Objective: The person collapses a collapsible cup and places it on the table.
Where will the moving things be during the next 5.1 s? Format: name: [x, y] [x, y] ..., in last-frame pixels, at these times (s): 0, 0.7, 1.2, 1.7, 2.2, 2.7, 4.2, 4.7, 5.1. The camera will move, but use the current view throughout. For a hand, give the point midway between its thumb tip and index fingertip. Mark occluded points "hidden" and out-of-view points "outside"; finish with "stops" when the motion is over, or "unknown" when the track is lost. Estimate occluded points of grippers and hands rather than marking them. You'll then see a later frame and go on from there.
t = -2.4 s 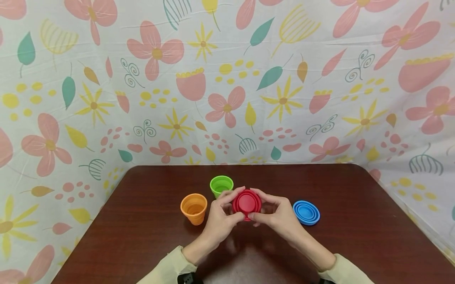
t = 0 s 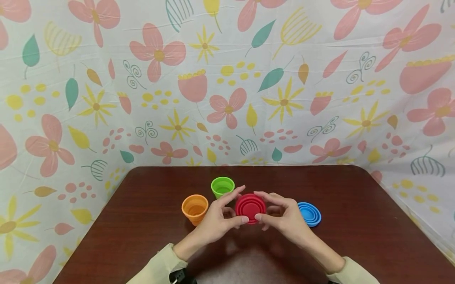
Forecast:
red collapsible cup: [251, 208] [251, 208] [252, 209] [252, 208] [253, 207] [253, 206] [263, 196] stops
left hand: [255, 203] [254, 200] [256, 202] [254, 203] [255, 204] [257, 205] [264, 201] stops
right hand: [262, 205] [263, 204] [265, 203] [264, 205] [264, 205] [264, 205] [270, 196] [271, 191] [271, 191]

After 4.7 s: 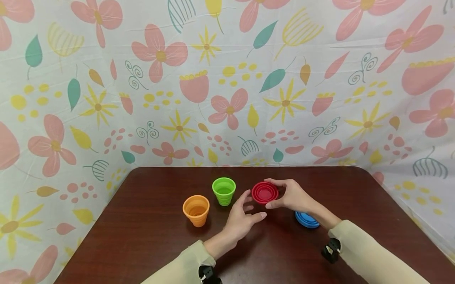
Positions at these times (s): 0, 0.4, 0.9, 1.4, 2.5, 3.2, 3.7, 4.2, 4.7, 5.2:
left hand: [265, 201] [266, 199] [266, 198] [266, 200] [268, 201] [268, 220] [256, 228] [253, 227] [248, 225] [223, 216]
right hand: [272, 192] [272, 192] [272, 194] [273, 195] [276, 192] [273, 211] [268, 226] [265, 227] [257, 227] [239, 222]

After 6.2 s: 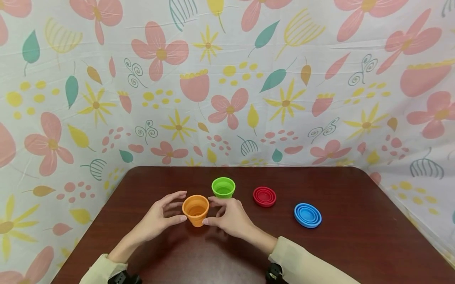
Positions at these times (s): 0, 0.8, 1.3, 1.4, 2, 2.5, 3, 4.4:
orange collapsible cup: [196, 210] [198, 216] [199, 217] [199, 217] [207, 219] [224, 219] [237, 219] [245, 221]
left hand: [194, 205] [198, 210] [199, 213] [199, 213] [207, 214] [224, 214] [237, 214] [244, 211]
right hand: [212, 210] [212, 215] [211, 214] [211, 214] [220, 216] [235, 216] [249, 215] [258, 211]

